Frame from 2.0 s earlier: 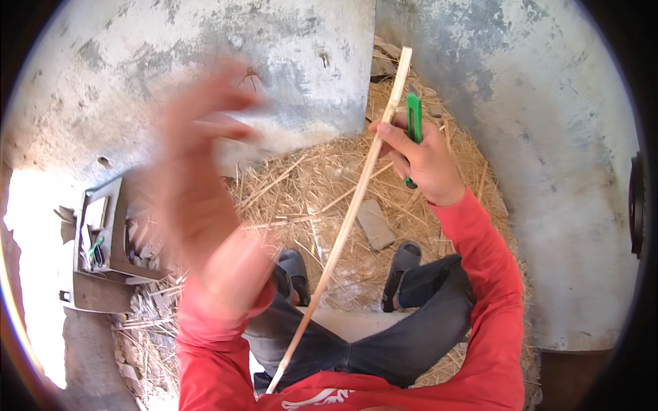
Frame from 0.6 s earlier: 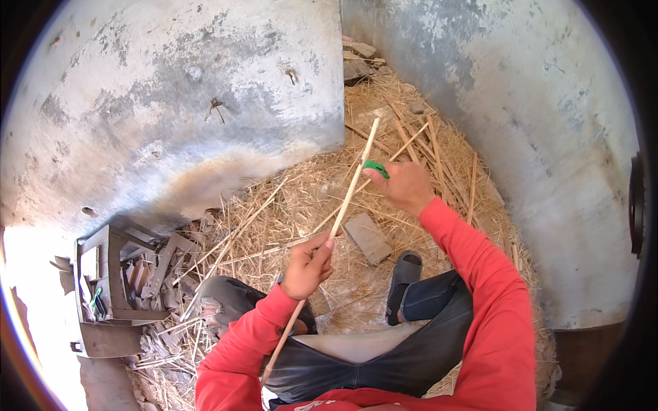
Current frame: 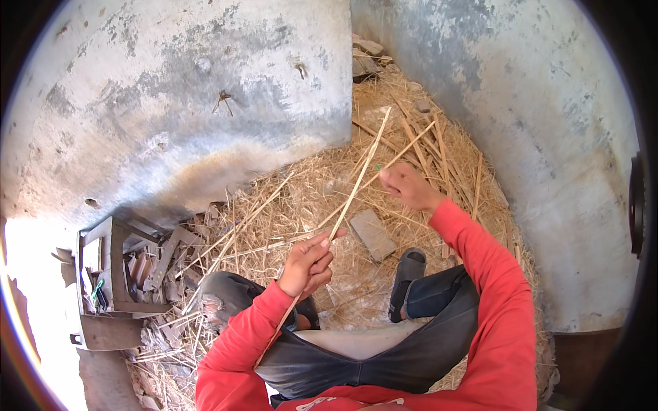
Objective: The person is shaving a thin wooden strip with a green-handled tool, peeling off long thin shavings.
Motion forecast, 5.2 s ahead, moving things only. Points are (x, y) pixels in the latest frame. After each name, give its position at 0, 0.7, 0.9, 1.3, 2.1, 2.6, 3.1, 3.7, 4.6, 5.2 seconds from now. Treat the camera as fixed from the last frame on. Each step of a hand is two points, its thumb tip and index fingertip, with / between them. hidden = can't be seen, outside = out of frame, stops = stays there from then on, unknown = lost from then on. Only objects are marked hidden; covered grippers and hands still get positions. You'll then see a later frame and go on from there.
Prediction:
thin wooden strip: (331, 237) (344, 250) (356, 238) (346, 246) (331, 267) (316, 272) (307, 272) (316, 283) (311, 275) (312, 268)
green utility knife: (382, 171) (407, 160) (424, 140) (451, 132) (387, 184) (360, 217) (418, 151) (393, 159) (370, 175) (351, 224)
left hand: (324, 240)/(340, 233) (347, 255)/(354, 239) (351, 257)/(356, 237) (345, 257)/(350, 239) (352, 234)/(356, 216) (335, 226)/(345, 213) (320, 234)/(335, 221) (333, 256)/(349, 246) (331, 239)/(332, 221) (331, 239)/(327, 219)
right hand: (377, 176)/(395, 192) (391, 167)/(394, 166) (402, 144)/(403, 155) (426, 132)/(430, 126) (379, 187)/(386, 181) (353, 223)/(370, 226) (414, 156)/(419, 176) (391, 164)/(405, 180) (372, 181)/(387, 187) (342, 232)/(360, 237)

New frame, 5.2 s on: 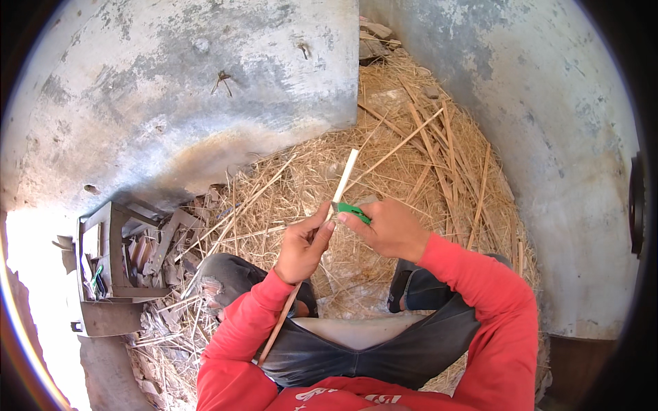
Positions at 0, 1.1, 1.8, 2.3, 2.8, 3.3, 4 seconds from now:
thin wooden strip: (311, 257) (312, 278) (305, 264) (305, 260) (309, 258) stops
green utility knife: (354, 212) (421, 135) (390, 160) (353, 205) (373, 178) (376, 186) (347, 219)
left hand: (332, 226)/(329, 205) (324, 257)/(338, 242) (314, 239)/(333, 229) (316, 233)/(335, 224) (316, 234)/(338, 225) (325, 237)/(345, 227) (317, 233)/(335, 221)
right hand: (343, 220)/(362, 225) (413, 136)/(423, 164) (379, 158)/(392, 179) (343, 208)/(370, 219) (375, 184)/(379, 195) (364, 194)/(371, 200) (339, 223)/(355, 247)

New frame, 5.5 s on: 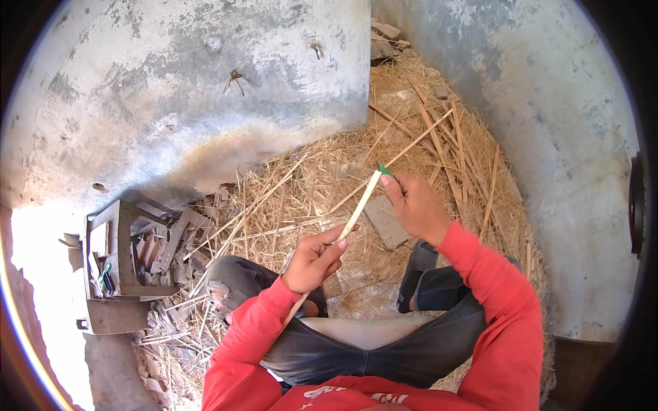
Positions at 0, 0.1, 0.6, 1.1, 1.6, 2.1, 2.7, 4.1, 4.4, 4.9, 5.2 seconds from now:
thin wooden strip: (328, 259) (327, 258) (319, 268) (331, 261) (331, 259) (322, 264) (328, 259) (320, 265) stops
green utility knife: (388, 174) (390, 173) (371, 199) (397, 180) (394, 189) (384, 185) (401, 172) (377, 195) (362, 214) (356, 223) (359, 217)
left hand: (344, 243)/(356, 227) (344, 243)/(356, 225) (336, 237)/(349, 225) (345, 246)/(359, 231) (341, 241)/(358, 229) (337, 237)/(351, 224) (347, 245)/(350, 223) (342, 245)/(341, 222) stops
right hand: (386, 177)/(389, 184) (386, 179)/(386, 184) (364, 201)/(377, 205) (373, 190)/(378, 194) (367, 210)/(374, 198) (371, 196)/(383, 204) (392, 172)/(405, 187) (365, 207)/(377, 208) (360, 213)/(372, 212) (355, 217)/(369, 214) (356, 216)/(374, 214)

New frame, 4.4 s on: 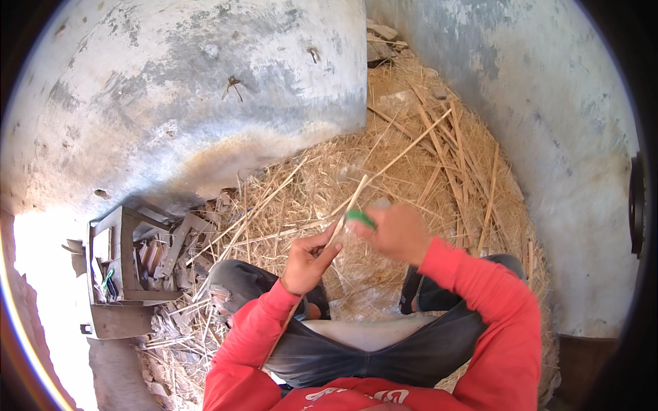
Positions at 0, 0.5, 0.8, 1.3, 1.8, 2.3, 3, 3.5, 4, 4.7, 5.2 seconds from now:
green utility knife: (361, 218) (355, 227) (358, 221) (363, 210) (401, 159) (361, 219) (360, 207) (367, 190) (375, 174) (376, 192) (358, 232)
left hand: (340, 247)/(338, 226) (340, 246)/(336, 224) (341, 247)/(335, 225) (339, 248)/(335, 226) (339, 242)/(336, 220) (338, 246)/(339, 223) (336, 237)/(340, 218) (337, 238)/(339, 216) (337, 247)/(339, 226) (336, 233)/(349, 223) (343, 232)/(343, 234)
right hand: (358, 217)/(371, 215) (354, 220)/(368, 218) (354, 219)/(373, 217) (359, 208)/(378, 208) (381, 174)/(400, 179) (357, 214)/(373, 213) (350, 223)/(366, 218) (356, 208)/(373, 203) (377, 171)/(394, 179) (369, 199)/(373, 199) (353, 242)/(369, 232)

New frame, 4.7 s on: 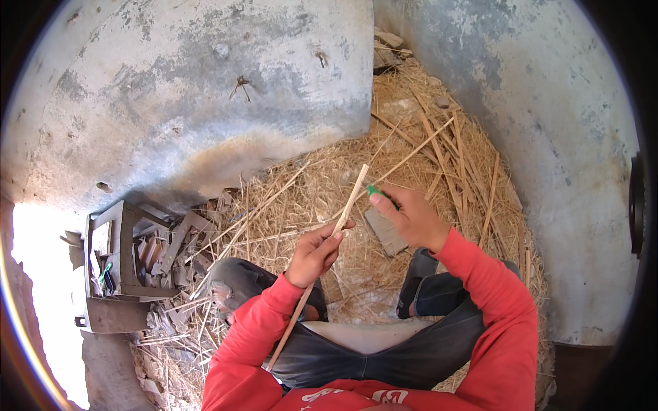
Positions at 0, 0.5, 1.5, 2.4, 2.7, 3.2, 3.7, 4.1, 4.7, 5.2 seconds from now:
thin wooden strip: (322, 266) (321, 265) (317, 271) (314, 271) (317, 272) (314, 277) (318, 273) stops
green utility knife: (379, 194) (361, 233) (366, 209) (419, 154) (359, 228) (432, 139) (359, 222) (365, 208) (406, 155) (382, 193)
left hand: (339, 234)/(352, 225) (346, 233)/(346, 236) (345, 238)/(344, 217) (340, 246)/(341, 230) (343, 241)/(342, 227) (338, 248)/(339, 237) (340, 240)/(334, 230) (340, 242)/(333, 232) (343, 246)/(339, 235) (344, 243)/(352, 236)
right hand: (373, 201)/(376, 201) (356, 243)/(371, 233) (363, 209)/(381, 212) (409, 159)/(411, 165) (353, 234)/(366, 233) (423, 145)/(429, 157) (353, 228)/(366, 224) (355, 219)/(369, 219) (398, 158)/(405, 173) (377, 196)/(384, 197)

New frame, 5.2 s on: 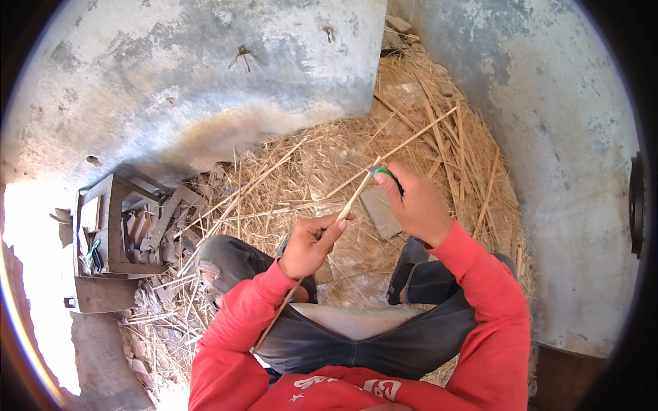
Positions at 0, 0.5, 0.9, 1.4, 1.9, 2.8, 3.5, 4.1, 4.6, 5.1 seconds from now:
thin wooden strip: (315, 256) (318, 252) (318, 254) (327, 249) (327, 267) (314, 249) (318, 245) (320, 249) (317, 251) (319, 261)
green utility knife: (387, 175) (369, 189) (359, 201) (375, 205) (375, 230) (365, 201) (397, 171) (408, 138) (376, 197) (443, 126)
left hand: (343, 224)/(351, 218) (345, 223)/(352, 216) (344, 225)/(350, 215) (350, 229)/(349, 213) (347, 231)/(350, 214) (342, 219)/(351, 212) (339, 214)/(355, 212) (343, 218)/(357, 220) (333, 213)/(353, 221) (336, 228)/(348, 244)
right hand: (382, 177)/(388, 179) (368, 191)/(378, 194) (357, 206)/(360, 214) (359, 210)/(373, 213) (364, 250)/(367, 243) (356, 206)/(369, 203) (391, 172)/(397, 177) (413, 134)/(419, 136) (369, 197)/(376, 197) (435, 125)/(434, 137)

